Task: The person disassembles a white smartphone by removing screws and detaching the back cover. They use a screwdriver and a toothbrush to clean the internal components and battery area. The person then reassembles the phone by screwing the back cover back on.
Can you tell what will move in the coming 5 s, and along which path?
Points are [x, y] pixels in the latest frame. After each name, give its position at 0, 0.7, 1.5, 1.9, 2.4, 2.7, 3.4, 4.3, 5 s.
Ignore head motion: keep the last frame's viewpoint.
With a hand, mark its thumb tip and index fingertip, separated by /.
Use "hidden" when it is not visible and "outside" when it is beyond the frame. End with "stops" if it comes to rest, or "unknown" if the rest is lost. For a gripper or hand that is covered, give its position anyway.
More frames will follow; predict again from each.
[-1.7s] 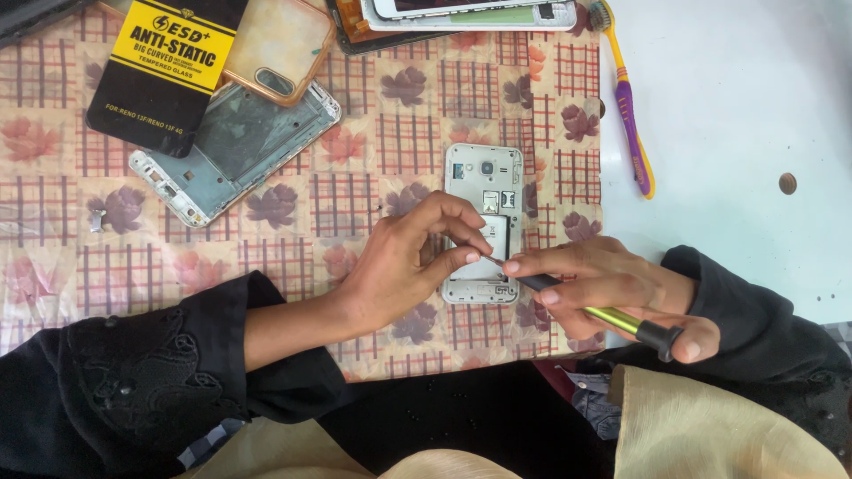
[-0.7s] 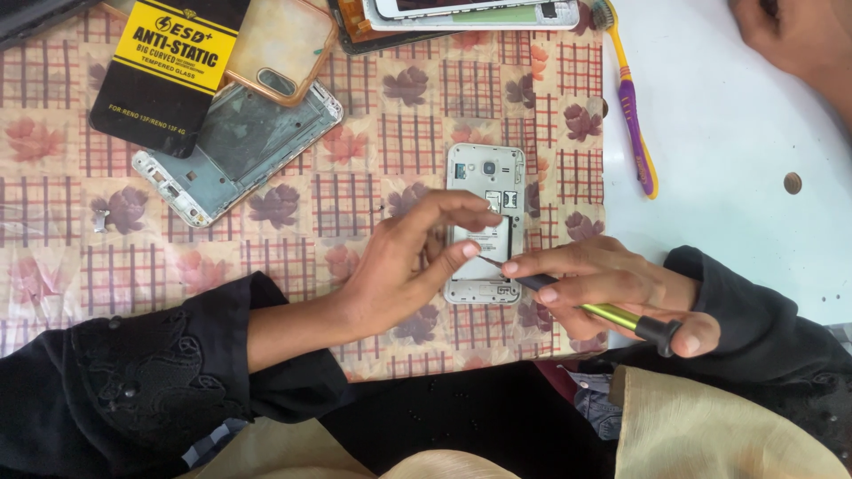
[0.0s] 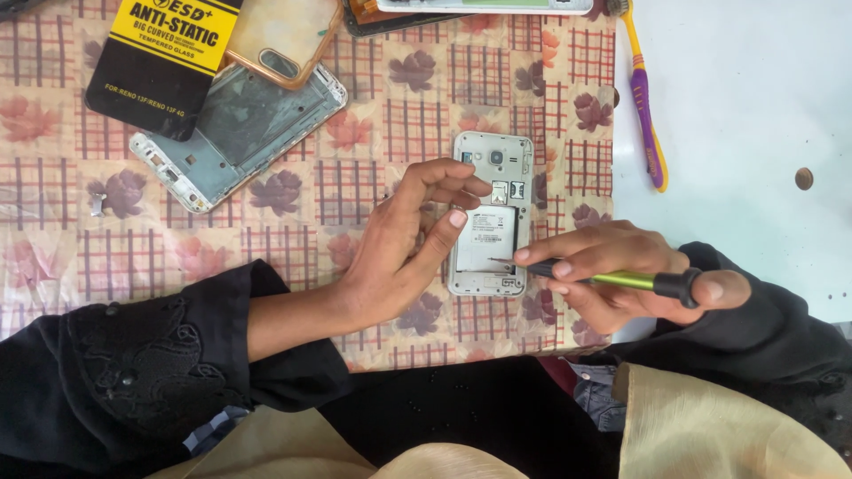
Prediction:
green and black precision screwdriver: [603, 277] [553, 293] [527, 297] [528, 306] [520, 305] [522, 289] [524, 289] [523, 291] [526, 297]
left hand: [462, 214]/[465, 171] [459, 214]/[462, 171] [458, 216]/[461, 168] [404, 192]/[414, 161] [349, 212]/[384, 186] [363, 208]/[390, 189] [348, 217]/[377, 199] [350, 215]/[366, 202] [337, 211]/[356, 195]
right hand: [569, 297]/[562, 269] [591, 294]/[523, 305] [504, 318]/[566, 301] [534, 320]/[519, 304] [510, 325]/[525, 304] [506, 322]/[557, 285] [515, 321]/[564, 284] [513, 296]/[527, 290] [554, 316]/[518, 283]

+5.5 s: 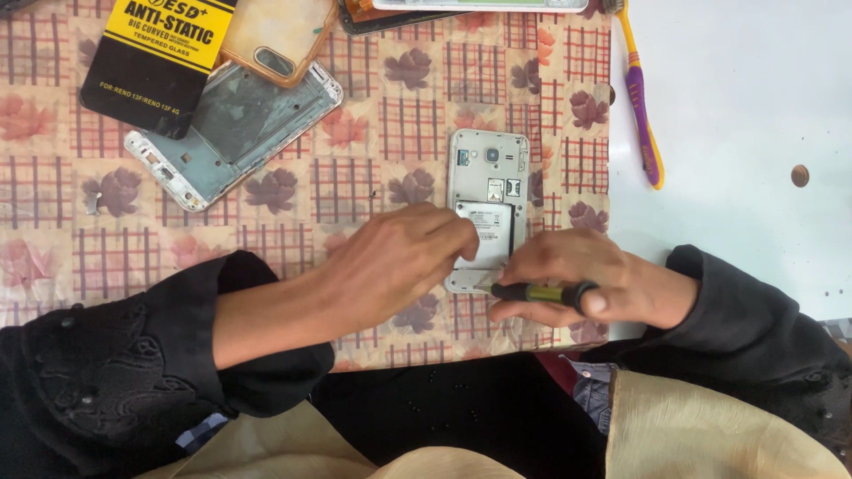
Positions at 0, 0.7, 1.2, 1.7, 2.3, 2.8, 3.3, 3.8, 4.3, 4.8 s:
green and black precision screwdriver: [538, 293] [588, 288] [565, 303] [559, 304] [553, 303] [573, 249] [546, 293] [529, 297] [495, 284] [500, 293]
left hand: [431, 248]/[458, 252] [472, 292]/[465, 275] [475, 292]/[477, 261] [471, 285]/[481, 256] [474, 286]/[482, 245] [467, 244]/[469, 211] [466, 238]/[469, 201] [469, 238]/[472, 201] [465, 237]/[472, 201] [456, 213]/[467, 182]
right hand: [526, 314]/[512, 288] [629, 320]/[538, 287] [642, 326]/[528, 285] [625, 337]/[523, 285] [619, 326]/[516, 285] [587, 276]/[544, 255] [612, 294]/[512, 285] [583, 296]/[499, 287] [497, 290]/[520, 278] [481, 315]/[522, 293]

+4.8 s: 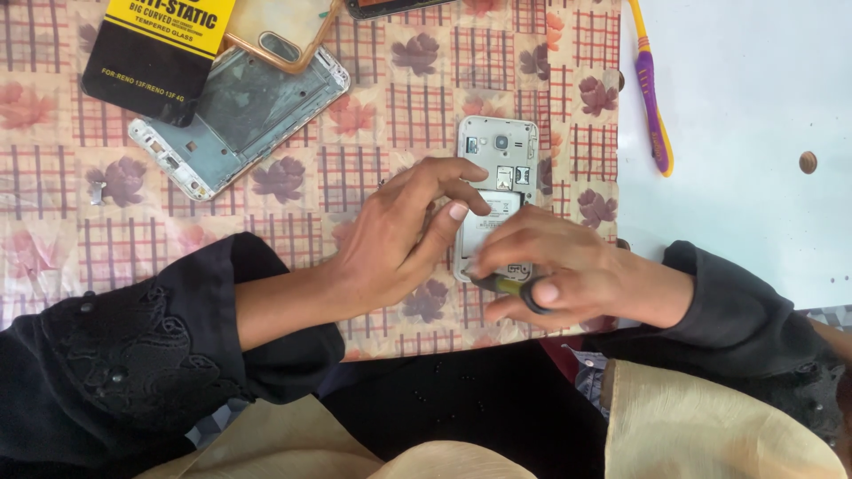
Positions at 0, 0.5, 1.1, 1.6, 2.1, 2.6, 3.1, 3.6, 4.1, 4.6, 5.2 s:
green and black precision screwdriver: [506, 285] [503, 270] [503, 278] [514, 276] [507, 288] [514, 284] [519, 270] [519, 272] [526, 269] [524, 268] [523, 276]
left hand: [460, 202]/[472, 171] [448, 183]/[461, 155] [448, 184]/[460, 153] [449, 186]/[461, 156] [452, 187]/[463, 158] [453, 188]/[463, 162] [444, 155]/[460, 127] [340, 141]/[345, 139] [338, 182]/[356, 174] [345, 191]/[377, 156] [461, 229]/[467, 214]
right hand: [485, 306]/[531, 285] [498, 290]/[534, 258] [496, 298]/[533, 267] [481, 311]/[540, 268] [501, 310]/[514, 289] [484, 306]/[546, 282] [501, 302]/[558, 265] [497, 286]/[559, 260] [502, 310]/[517, 262] [504, 302]/[569, 251] [503, 303]/[490, 273]

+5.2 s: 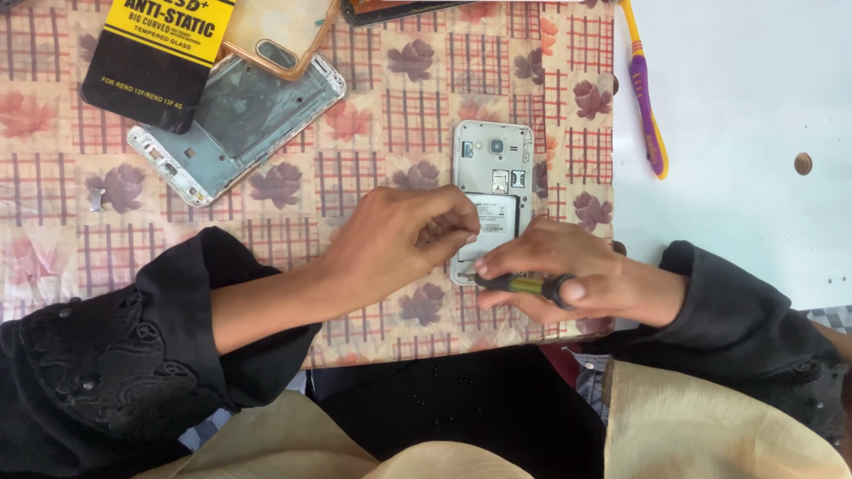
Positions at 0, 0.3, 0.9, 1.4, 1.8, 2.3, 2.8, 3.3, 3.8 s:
green and black precision screwdriver: [520, 283] [586, 267] [591, 266] [596, 274] [607, 272] [598, 278] [603, 275] [601, 273] [599, 266]
left hand: [460, 236]/[466, 222] [468, 246]/[471, 226] [473, 248]/[474, 215] [473, 254]/[476, 218] [475, 255]/[479, 219] [474, 258]/[482, 224] [473, 251]/[479, 220] [475, 252]/[481, 221] [475, 257]/[487, 218]
right hand: [502, 311]/[488, 281] [598, 294]/[539, 254] [544, 300]/[559, 255] [533, 304]/[565, 258] [542, 302]/[572, 253] [547, 303]/[563, 265] [542, 300]/[570, 265] [557, 295]/[568, 259] [683, 271]/[559, 261]

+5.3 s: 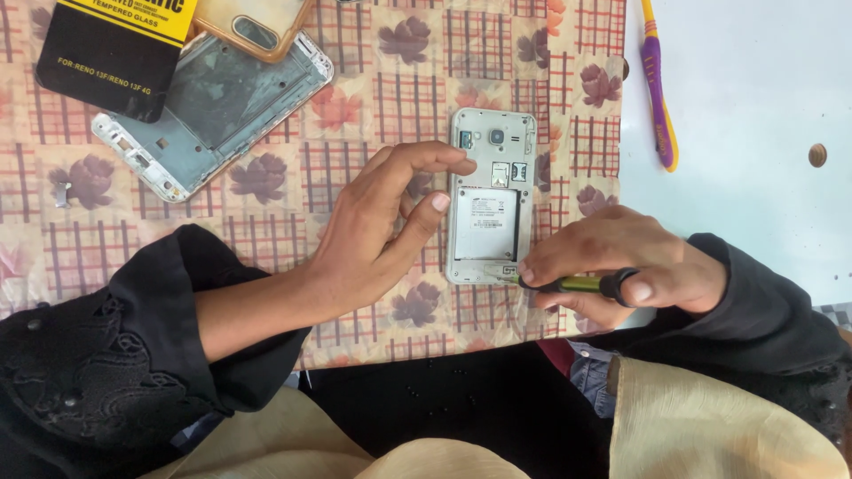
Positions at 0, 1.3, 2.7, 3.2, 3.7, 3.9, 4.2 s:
green and black precision screwdriver: [572, 283] [556, 289] [554, 301] [551, 290] [553, 294] [543, 295] [545, 287]
left hand: [444, 198]/[456, 156] [335, 222]/[339, 182] [355, 206]/[394, 176] [368, 205]/[396, 178] [441, 263]/[462, 250] [452, 262]/[462, 250] [447, 267]/[462, 251]
right hand: [543, 309]/[627, 279] [537, 316]/[584, 294] [537, 325]/[574, 304] [537, 307]/[584, 285] [523, 322]/[587, 298] [529, 306]/[568, 294] [529, 310]/[576, 280]

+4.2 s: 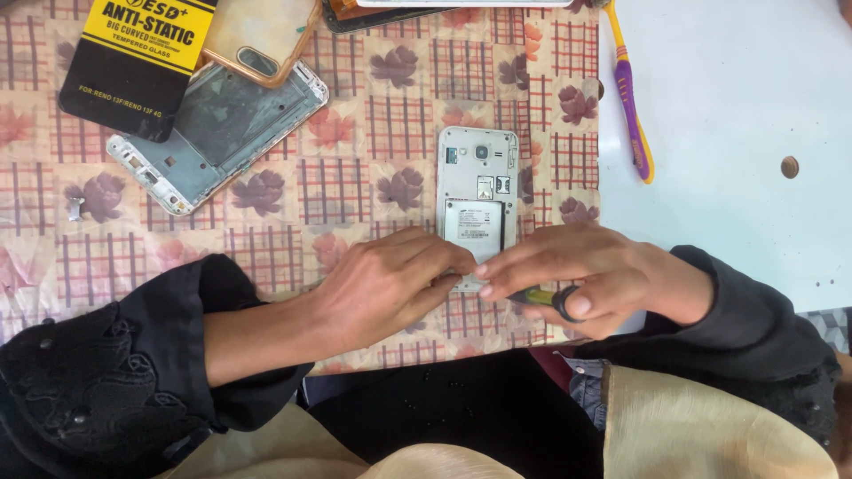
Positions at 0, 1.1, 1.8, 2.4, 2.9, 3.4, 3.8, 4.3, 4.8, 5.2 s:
green and black precision screwdriver: [537, 295] [529, 302] [587, 314] [567, 319] [562, 327] [556, 335] [599, 250] [618, 135] [610, 137] [585, 143]
left hand: [444, 278]/[459, 262] [449, 286]/[460, 274] [455, 291]/[470, 269] [457, 297]/[470, 270] [458, 300]/[471, 273] [457, 297]/[472, 272] [460, 280]/[465, 223] [463, 283]/[469, 225] stops
right hand: [524, 319]/[562, 287] [551, 325]/[521, 313] [682, 323]/[539, 293] [648, 343]/[528, 294] [649, 356]/[521, 301] [636, 369]/[516, 314] [651, 278]/[557, 229] [574, 143]/[696, 116] [566, 144]/[689, 111] [544, 152]/[655, 119]

